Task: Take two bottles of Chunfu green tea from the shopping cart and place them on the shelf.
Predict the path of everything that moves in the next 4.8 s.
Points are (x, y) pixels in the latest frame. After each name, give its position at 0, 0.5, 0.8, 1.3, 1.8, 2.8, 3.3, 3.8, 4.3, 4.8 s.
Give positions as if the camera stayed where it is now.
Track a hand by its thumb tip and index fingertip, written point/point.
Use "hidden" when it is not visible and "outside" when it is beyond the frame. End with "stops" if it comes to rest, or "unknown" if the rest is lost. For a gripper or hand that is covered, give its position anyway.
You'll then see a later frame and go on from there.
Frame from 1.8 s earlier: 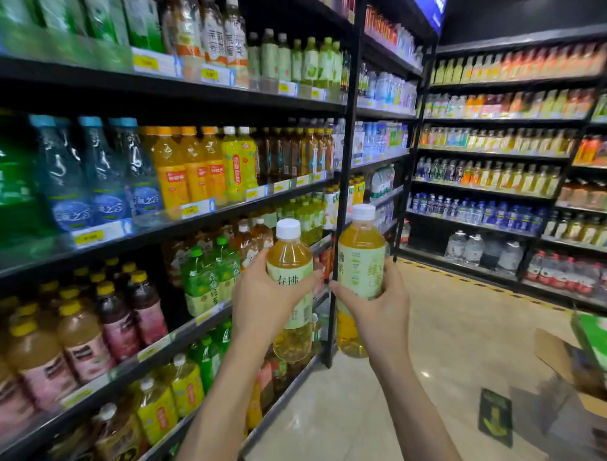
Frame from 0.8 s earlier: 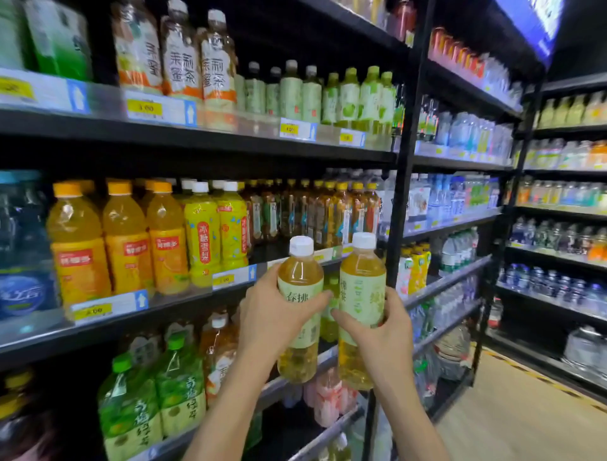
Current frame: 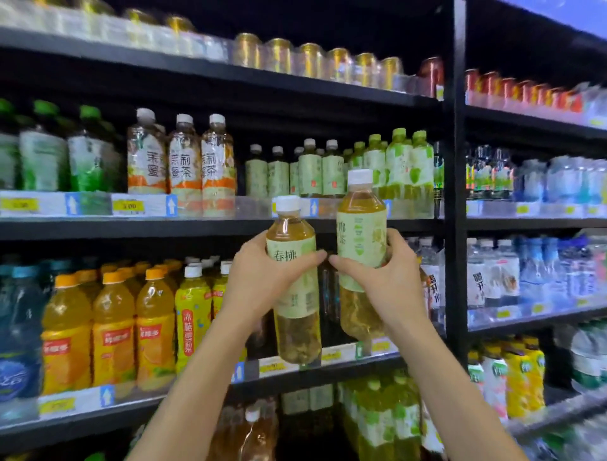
Chunfu green tea bottle with white cap: (293, 280) (278, 194) (285, 146) (278, 129) (273, 160) (272, 164) (269, 165) stops
Chunfu green tea bottle with white cap: (361, 257) (341, 186) (341, 136) (333, 130) (312, 159) (309, 165) (299, 167) (297, 168) (293, 169) (290, 170)
left hand: (324, 253)/(304, 248) (306, 169)/(294, 164) (310, 118)/(295, 120) (303, 110)/(284, 107) (293, 150)/(274, 151) (288, 178)/(257, 156) (286, 182)/(258, 162) (288, 185)/(263, 165) (282, 184)/(253, 161) (281, 186)/(250, 158)
right hand: (329, 259)/(356, 236) (314, 188)/(337, 170) (314, 136)/(337, 123) (311, 130)/(332, 117) (293, 168)/(312, 149) (296, 185)/(309, 166) (287, 189)/(310, 149) (291, 198)/(305, 139) (288, 202)/(298, 139) (290, 201)/(295, 142)

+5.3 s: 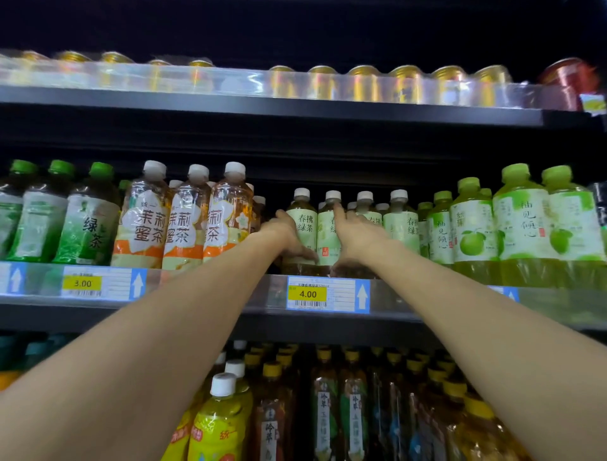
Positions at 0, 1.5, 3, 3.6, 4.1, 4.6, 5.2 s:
left hand: (317, 256)/(281, 214) (292, 246)/(282, 206) unknown
right hand: (328, 275)/(340, 198) (297, 246)/(306, 190) unknown

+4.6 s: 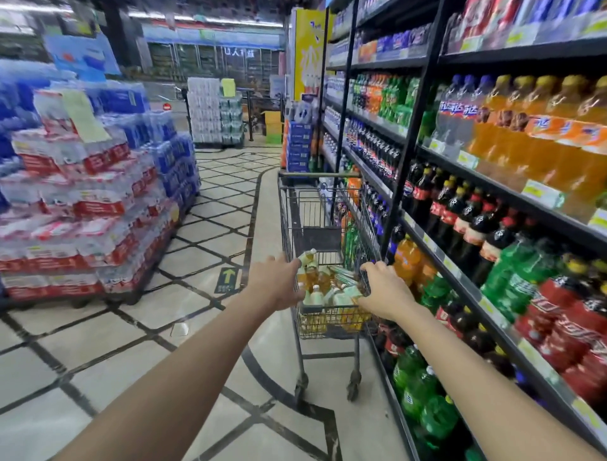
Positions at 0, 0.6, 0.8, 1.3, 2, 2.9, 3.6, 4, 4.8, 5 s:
Chunfu green tea bottle with white cap: hidden (310, 275) (310, 275) (310, 275) (310, 275) (310, 267) (314, 266) (321, 277) (330, 253) (335, 240)
Chunfu green tea bottle with white cap: hidden (324, 277) (324, 277) (324, 277) (324, 277) (324, 277) (323, 276) (330, 287) (342, 265) (346, 254)
left hand: (306, 289)/(297, 261) (300, 258)/(295, 243) (294, 248)/(291, 237) (284, 230)/(285, 222) (305, 231)/(309, 224) (302, 261)/(312, 256) (311, 258)/(319, 256) (325, 269)/(327, 263) (331, 248)/(333, 242) (335, 235)/(339, 229)
right hand: (358, 297)/(363, 264) (332, 267)/(339, 247) (324, 260)/(331, 242) (311, 252)/(320, 240) (318, 255)/(330, 249) (303, 264)/(318, 262) (312, 264)/(329, 269) (319, 275)/(335, 280) (330, 253)/(344, 257) (332, 242)/(347, 243)

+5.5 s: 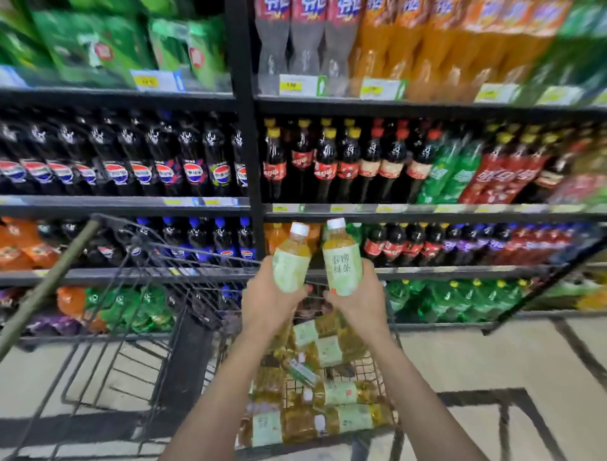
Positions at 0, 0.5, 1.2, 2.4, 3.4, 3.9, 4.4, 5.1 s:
Chunfu green tea bottle with white cap: (287, 280) (438, 263) outside outside outside outside outside outside
Chunfu green tea bottle with white cap: (344, 278) (515, 282) outside outside outside outside outside outside
left hand: (308, 286)/(283, 261) (485, 277)/(449, 236) outside outside outside outside outside outside
right hand: (325, 295)/(347, 263) (492, 292)/(542, 269) outside outside outside outside outside outside

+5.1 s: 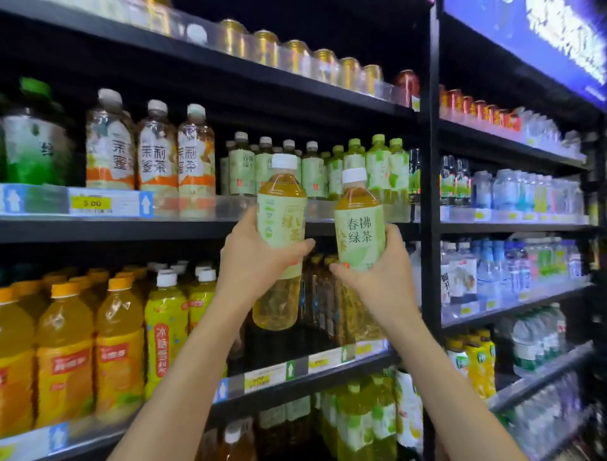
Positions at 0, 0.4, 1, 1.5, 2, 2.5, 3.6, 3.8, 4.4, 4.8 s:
Chunfu green tea bottle with white cap: (280, 242) (303, 176) (308, 115) (307, 145) (305, 164) (309, 168) (297, 168) stops
Chunfu green tea bottle with white cap: (361, 255) (359, 185) (350, 127) (340, 157) (339, 167) (340, 171) (335, 172) (336, 172) (345, 170) (345, 170)
left hand: (316, 240)/(285, 211) (333, 175)/(310, 155) (335, 118)/(306, 97) (331, 145)/(302, 130) (337, 165)/(302, 163) (342, 169)/(289, 167) (316, 174)/(273, 157) (317, 174)/(275, 152) (231, 162)/(215, 127) outside
right hand: (329, 266)/(362, 231) (330, 195)/(361, 166) (323, 138)/(351, 116) (315, 166)/(336, 147) (322, 179)/(335, 162) (321, 189)/(334, 167) (320, 188)/(327, 172) (320, 189)/(329, 172) (259, 173)/(260, 131) (61, 201)/(65, 124)

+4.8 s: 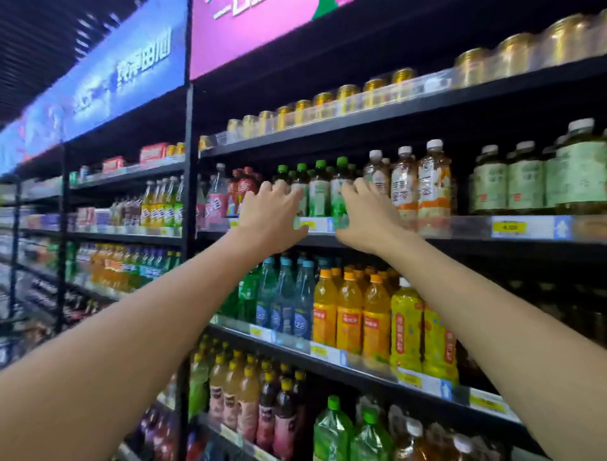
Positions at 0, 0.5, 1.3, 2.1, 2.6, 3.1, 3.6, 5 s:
left hand: (309, 226)/(296, 192) (142, 284)/(127, 248) (2, 352)/outside outside outside outside outside outside
right hand: (338, 229)/(342, 189) (179, 283)/(186, 243) (49, 348)/(52, 314) outside outside outside outside outside

